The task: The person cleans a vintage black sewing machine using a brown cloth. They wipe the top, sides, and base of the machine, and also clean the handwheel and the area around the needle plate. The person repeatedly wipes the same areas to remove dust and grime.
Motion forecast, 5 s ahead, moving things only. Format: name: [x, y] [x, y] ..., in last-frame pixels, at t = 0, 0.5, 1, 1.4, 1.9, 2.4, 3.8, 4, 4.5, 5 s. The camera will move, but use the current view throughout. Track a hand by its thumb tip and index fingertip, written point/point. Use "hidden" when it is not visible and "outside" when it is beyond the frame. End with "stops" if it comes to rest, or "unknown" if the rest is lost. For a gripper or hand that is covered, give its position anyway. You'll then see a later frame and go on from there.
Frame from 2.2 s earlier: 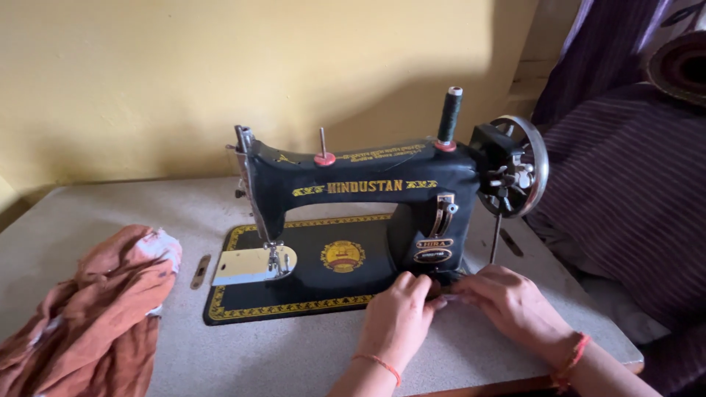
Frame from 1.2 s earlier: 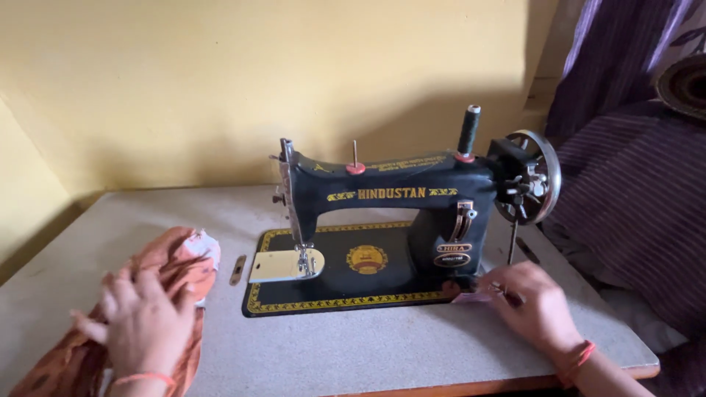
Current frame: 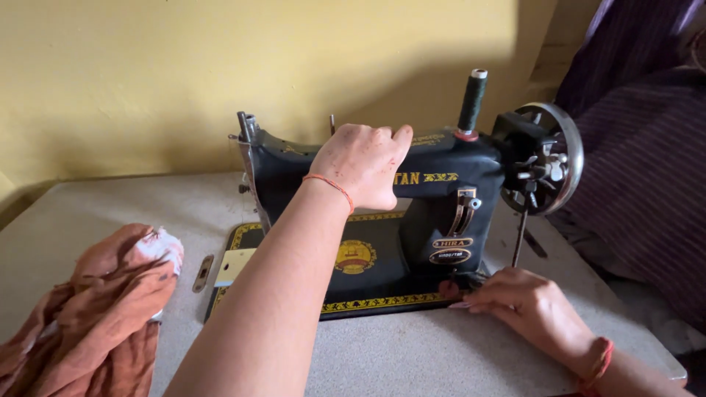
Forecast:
rust-brown cloth with white patches: [97, 318] [97, 318] [97, 318] [97, 318] [97, 318] [97, 318] [109, 346] [106, 342] [130, 342] [246, 325]
left hand: [382, 180]/[392, 146] [384, 182]/[396, 142] [385, 183]/[394, 145] [381, 175]/[392, 146] [382, 186]/[387, 151] [383, 183]/[391, 150] [166, 331]/[140, 308] [162, 331]/[138, 310] [181, 313]/[176, 287] [219, 348]/[199, 309]
right hand: [476, 309]/[469, 297] [478, 313]/[471, 302] [459, 307]/[457, 295] [477, 186]/[539, 120] [453, 213]/[487, 169] [455, 217]/[486, 171] [353, 206]/[351, 153] [353, 205]/[347, 151] [352, 194]/[347, 140] [238, 353]/[241, 297]

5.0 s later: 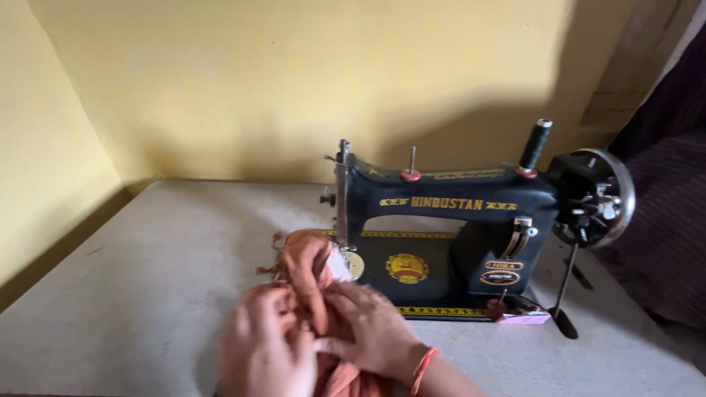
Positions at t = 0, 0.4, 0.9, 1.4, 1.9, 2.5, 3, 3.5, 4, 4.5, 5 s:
rust-brown cloth with white patches: [314, 314] [386, 326] [432, 331] [377, 300] [397, 295] [419, 320] [381, 335] [555, 350] [548, 360] [575, 355] [535, 341]
left hand: [296, 330]/[282, 294] [364, 346]/[363, 318] [309, 254]/[307, 252] [312, 265]/[294, 244] [314, 262]/[295, 241] [309, 262]/[305, 249] [308, 263]/[306, 248] [310, 263]/[307, 252] stops
right hand: [318, 333]/[320, 287] [432, 299]/[427, 294] [393, 322]/[389, 269] [351, 250]/[360, 254] [404, 221]/[415, 210] [398, 306]/[389, 283] [368, 312]/[363, 278] [534, 316]/[525, 279] [496, 315]/[485, 284] [555, 299]/[547, 263] [522, 286]/[525, 249]

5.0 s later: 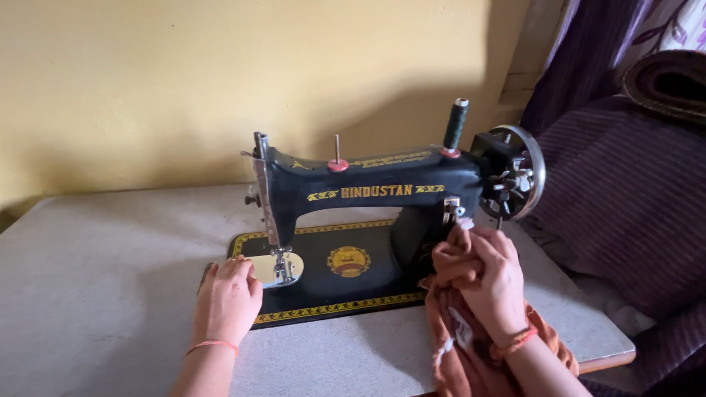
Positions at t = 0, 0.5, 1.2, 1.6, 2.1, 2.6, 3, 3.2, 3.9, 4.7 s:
rust-brown cloth with white patches: [480, 325] [463, 300] [442, 277] [374, 324] [360, 311] [347, 325] [265, 340] [205, 340] [187, 306] [191, 364]
left hand: [251, 275]/[249, 266] [251, 275]/[248, 264] [248, 272]/[248, 262] [249, 273]/[247, 265] [239, 271]/[233, 254] [225, 263]/[215, 245] [161, 278]/[153, 257] [160, 294]/[139, 269] [255, 248]/[258, 233] [275, 338]/[270, 312]
right hand: [465, 271]/[465, 235] [445, 228]/[437, 203] [444, 208]/[464, 172] [340, 295]/[311, 245] [321, 240]/[318, 220] [305, 295]/[313, 267] [191, 337]/[191, 296] [158, 295]/[167, 274] [356, 238]/[347, 247] [355, 239]/[346, 248]

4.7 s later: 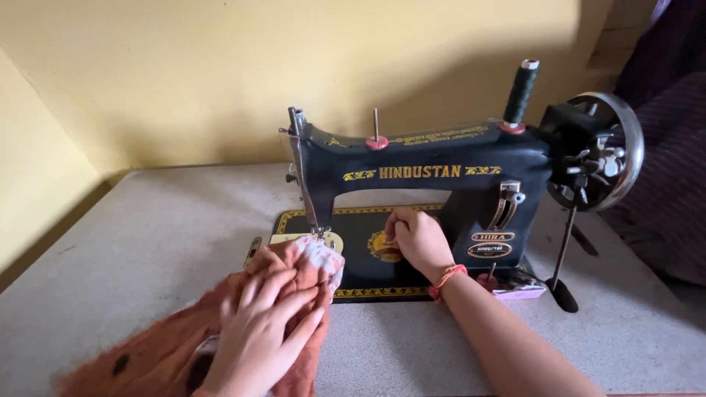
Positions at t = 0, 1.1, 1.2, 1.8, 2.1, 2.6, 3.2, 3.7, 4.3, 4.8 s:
rust-brown cloth with white patches: [232, 331] [273, 320] [278, 315] [209, 326] [215, 316] [232, 294] [215, 316] [214, 274] [188, 317] [257, 324]
left hand: [310, 317]/[307, 290] [354, 262]/[345, 253] [355, 261]/[347, 252] [275, 284]/[274, 270] [284, 261]/[287, 252] [296, 226]/[298, 224] [270, 300]/[277, 273] [297, 236]/[301, 230] [267, 270]/[265, 260] [354, 317]/[361, 306]
right hand: [399, 223]/[389, 232] [395, 228]/[387, 235] [396, 228]/[386, 234] [396, 229]/[386, 238] [394, 229]/[384, 239] [393, 230]/[385, 236] [387, 237]/[379, 242] [384, 237]/[377, 243] [386, 238]/[379, 243] [390, 236]/[381, 241]

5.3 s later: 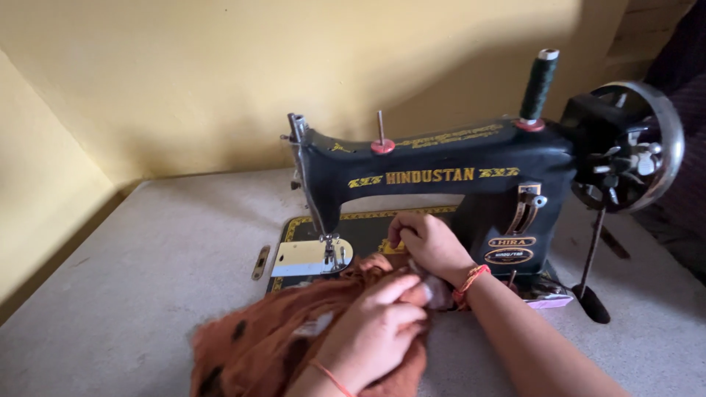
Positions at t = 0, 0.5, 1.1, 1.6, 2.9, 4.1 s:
rust-brown cloth with white patches: [309, 336] [202, 344] [182, 337] [208, 304] [335, 345] [203, 351]
left hand: [418, 327]/[422, 319] [286, 324]/[289, 317] [252, 300]/[256, 291] [276, 234]/[277, 227] [407, 330]/[412, 315] [254, 325]/[257, 315]

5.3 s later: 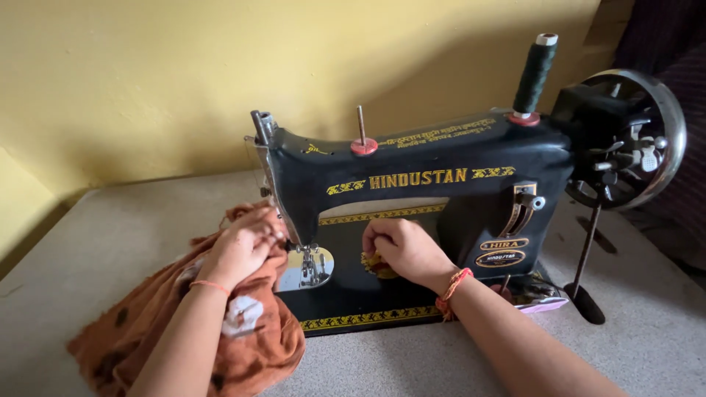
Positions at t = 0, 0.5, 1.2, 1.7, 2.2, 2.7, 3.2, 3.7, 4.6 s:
rust-brown cloth with white patches: [199, 318] [176, 338] [274, 388] [383, 352] [385, 361] [378, 317] [360, 299] [378, 330] [408, 304]
left hand: [268, 238]/[271, 232] [241, 252]/[241, 252] [335, 343]/[335, 314] [348, 263]/[350, 255] [198, 260]/[182, 255] [218, 263]/[197, 252] stops
right hand: [379, 242]/[369, 247] [381, 240]/[371, 246] [381, 242]/[375, 239] [412, 262]/[406, 255] [361, 328]/[374, 281] [333, 241]/[328, 236] [302, 237]/[290, 225] [334, 297]/[334, 273] [358, 233]/[363, 215]

